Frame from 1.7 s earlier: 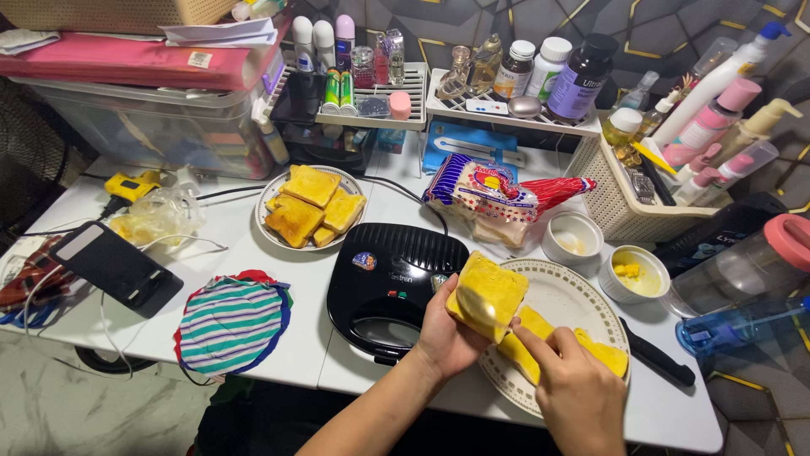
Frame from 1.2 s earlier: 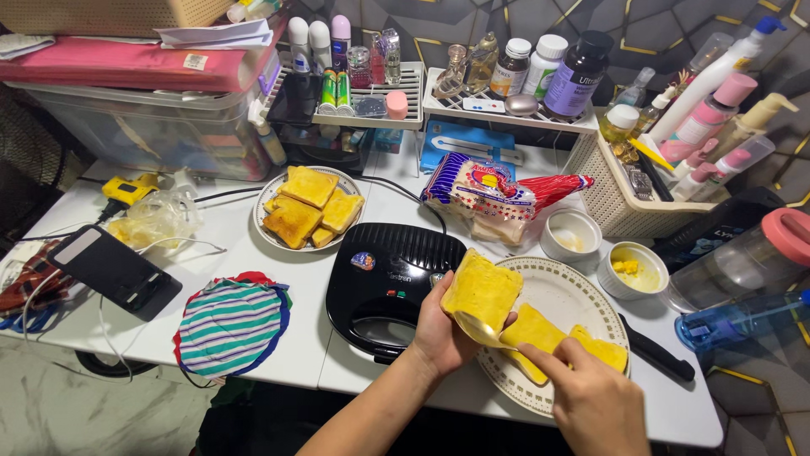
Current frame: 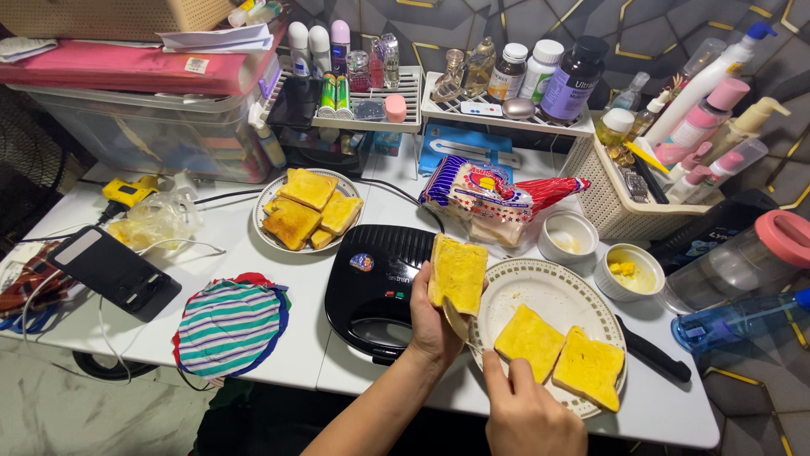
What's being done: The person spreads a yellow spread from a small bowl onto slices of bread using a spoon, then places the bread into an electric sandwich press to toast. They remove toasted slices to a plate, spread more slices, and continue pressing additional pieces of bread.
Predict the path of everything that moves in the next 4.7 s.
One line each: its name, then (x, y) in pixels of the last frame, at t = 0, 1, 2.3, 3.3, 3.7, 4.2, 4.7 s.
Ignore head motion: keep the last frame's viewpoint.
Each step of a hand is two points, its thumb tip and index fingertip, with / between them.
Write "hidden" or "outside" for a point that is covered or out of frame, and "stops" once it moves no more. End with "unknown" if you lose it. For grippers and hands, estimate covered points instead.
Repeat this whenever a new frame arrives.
gold metal spoon: (466, 336) (500, 321) (494, 299) (487, 325) (495, 324) (510, 341) (527, 326)
square bread slice with yellow spread: (458, 275) (454, 271) (478, 298) (473, 305) (480, 306) (471, 294) (459, 286)
left hand: (426, 263)/(469, 250) (415, 263)/(455, 244) (434, 268)/(488, 258) (435, 264)/(477, 259) (441, 264)/(491, 263) (429, 260)/(474, 244) (416, 261)/(454, 236)
right hand: (508, 380)/(492, 345) (545, 382)/(524, 334) (536, 351)/(519, 317) (538, 373)/(504, 331) (545, 364)/(515, 327) (565, 373)/(533, 345) (577, 362)/(553, 331)

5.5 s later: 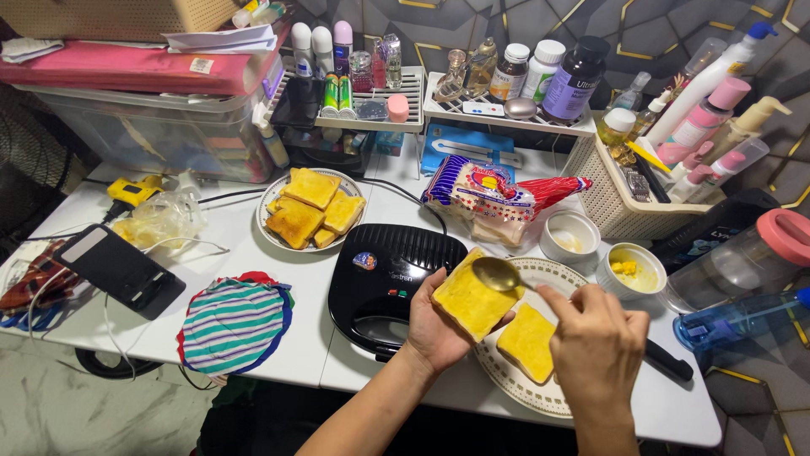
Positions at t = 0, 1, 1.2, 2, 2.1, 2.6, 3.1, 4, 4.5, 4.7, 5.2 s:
gold metal spoon: (516, 281) (548, 280) (503, 304) (654, 324) (657, 328) (624, 301) (554, 284) (528, 277) (447, 261) (431, 244) (471, 191)
square bread slice with yellow spread: (477, 295) (459, 280) (465, 282) (573, 287) (574, 288) (580, 297) (563, 284) stops
black sandwich press lid: (394, 285) (394, 285) (394, 285) (394, 285) (394, 285) (394, 285) (394, 285) (394, 285) (399, 286) (399, 288) (422, 248)
left hand: (445, 269)/(488, 259) (423, 265)/(466, 246) (432, 263)/(478, 252) (549, 273)/(553, 255) (552, 264)/(558, 246) (569, 279)/(554, 291) (520, 259)/(562, 278) (448, 356)/(453, 332) (396, 362)/(416, 339) (405, 361)/(414, 345) (412, 271)/(427, 253)
right hand: (565, 316)/(540, 287) (592, 325)/(572, 290) (554, 341)/(531, 311) (691, 362)/(693, 343) (694, 364)/(693, 346) (618, 339)/(616, 337) (568, 318)/(560, 288) (546, 307)/(532, 289) (481, 282)/(469, 266) (460, 259)/(453, 249) (504, 217)/(495, 197)

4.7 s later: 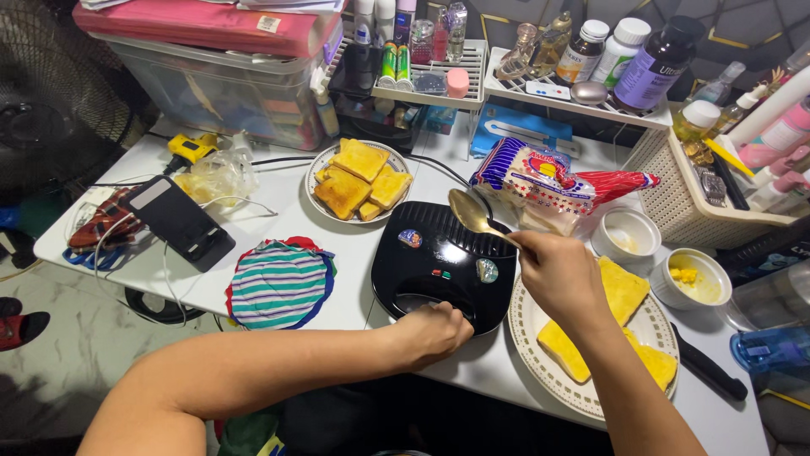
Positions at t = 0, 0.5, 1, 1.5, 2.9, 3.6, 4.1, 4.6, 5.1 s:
gold metal spoon: (487, 227) (540, 175) (493, 267) (458, 244) (492, 244) (508, 245) (540, 275) (516, 275) (481, 268)
toasted yellow bread slice: hidden (415, 252) (415, 252) (407, 242) (414, 228) (369, 154) (358, 157) stops
lightly toasted yellow bread slice: hidden (476, 265) (476, 265) (476, 265) (476, 265) (476, 265) (476, 265) (459, 263) (428, 254)
black sandwich press lid: (443, 267) (476, 230) (483, 168) stops
left hand: (442, 341)/(453, 326) (466, 253)/(483, 236) (476, 129)/(468, 118) (460, 122)/(462, 99) (421, 249)/(429, 195) (377, 166)/(362, 121) (407, 225)/(409, 225) (430, 267)/(430, 262) (412, 271)/(416, 228)
right hand: (517, 247)/(510, 235) (574, 207)/(567, 185) (527, 279)/(515, 265) (491, 254)/(474, 247) (530, 251)/(511, 244) (545, 251)/(529, 244) (575, 283)/(559, 279) (554, 281)/(532, 275) (519, 277)/(500, 269)

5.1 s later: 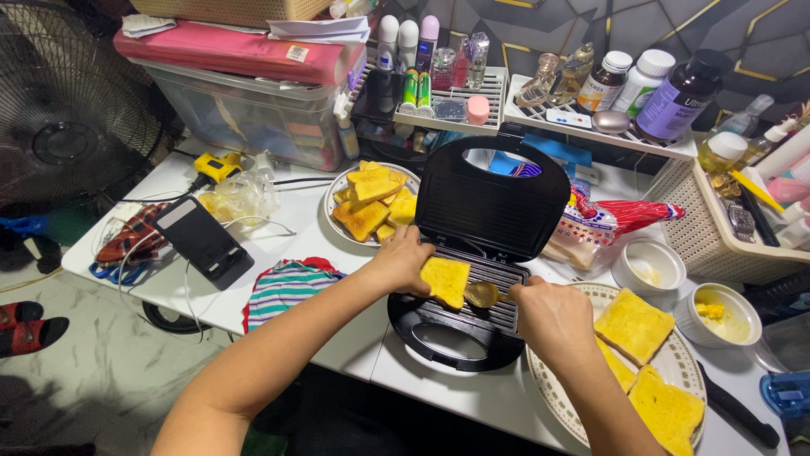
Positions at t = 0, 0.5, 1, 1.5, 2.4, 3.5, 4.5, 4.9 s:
gold metal spoon: (496, 296) (503, 291) (549, 294) (581, 320) (546, 328) (492, 292) (611, 320) (717, 381)
left hand: (426, 295)/(430, 253) (423, 295)/(432, 251) (427, 273)/(425, 235) (437, 275)/(448, 250) (465, 294)/(464, 240) (401, 265)/(400, 258) (515, 293)/(514, 290) (593, 313)/(593, 305)
right hand: (534, 307)/(516, 298) (542, 306)/(522, 294) (591, 312)/(580, 303) (626, 348)/(616, 329) (586, 346)/(574, 333) (527, 302)/(514, 298) (658, 351)/(649, 333) (767, 411)/(751, 392)

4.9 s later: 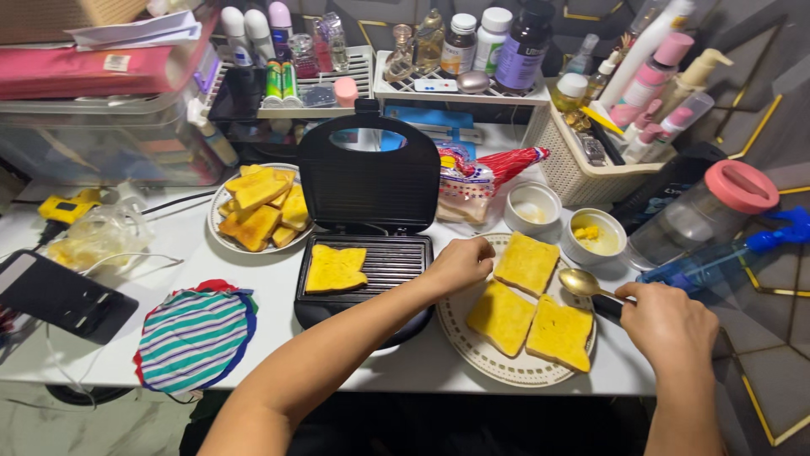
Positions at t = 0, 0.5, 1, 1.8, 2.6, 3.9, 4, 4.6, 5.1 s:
gold metal spoon: (596, 290) (578, 290) (573, 285) (574, 279) (628, 310) (606, 347) (607, 348) (491, 284) (443, 276)
square bread slice with yellow spread: (526, 263) (538, 261) (539, 263) (543, 253) (539, 265) stops
notched bread slice with yellow spread: (559, 333) (559, 333) (559, 333) (559, 333) (559, 333) (566, 348) (568, 349) (455, 269) (410, 251)
left hand: (490, 261)/(490, 253) (504, 251)/(500, 237) (509, 248)/(511, 245) (515, 259)/(499, 216) (533, 310)/(543, 275) (522, 370)/(583, 305) (529, 370)/(587, 305) (435, 294)/(439, 224) (407, 282)/(409, 216)
right hand: (633, 303)/(621, 291) (611, 302)/(600, 291) (584, 295)/(582, 282) (586, 291)/(581, 278) (672, 320)/(650, 311) (625, 358)/(610, 347) (630, 359)/(612, 347) (510, 296)/(501, 280) (456, 283)/(446, 272)

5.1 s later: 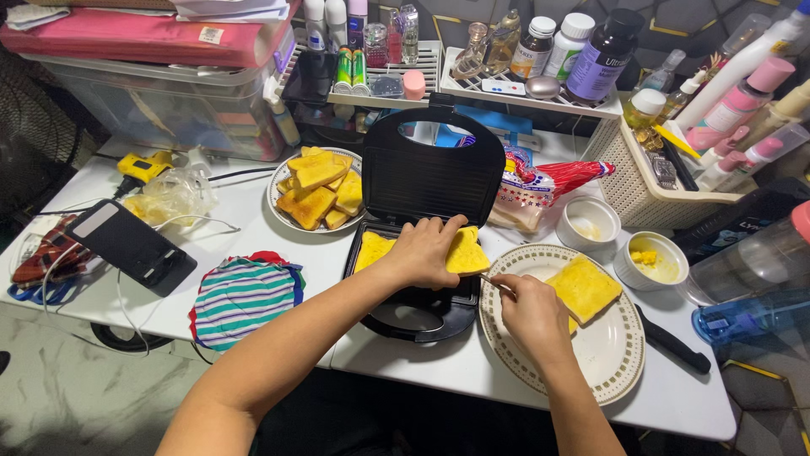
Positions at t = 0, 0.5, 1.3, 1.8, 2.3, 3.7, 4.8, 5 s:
gold metal spoon: (491, 281) (509, 280) (506, 291) (506, 289) (506, 262) (574, 199) (498, 222) (479, 229)
notched bread slice with yellow spread: (461, 252) (452, 263) (445, 264) (447, 267) (443, 264) (443, 264) hidden hidden
black sandwich press lid: (433, 167) (433, 167) (433, 167) (433, 167) (433, 167) (434, 188) (419, 267) (420, 267)
left hand: (452, 282)/(462, 217) (435, 290)/(470, 230) (411, 249)/(430, 211) (425, 268)/(443, 211) (437, 257)/(429, 249) (440, 164)/(438, 144) (414, 347)/(411, 333) (407, 347)/(404, 334)
right hand: (504, 290)/(494, 278) (539, 303)/(526, 287) (536, 309)/(527, 299) (528, 317)/(525, 302) (539, 285)/(527, 273) (595, 238)/(598, 219) (525, 251)/(526, 233) (506, 255)/(507, 238)

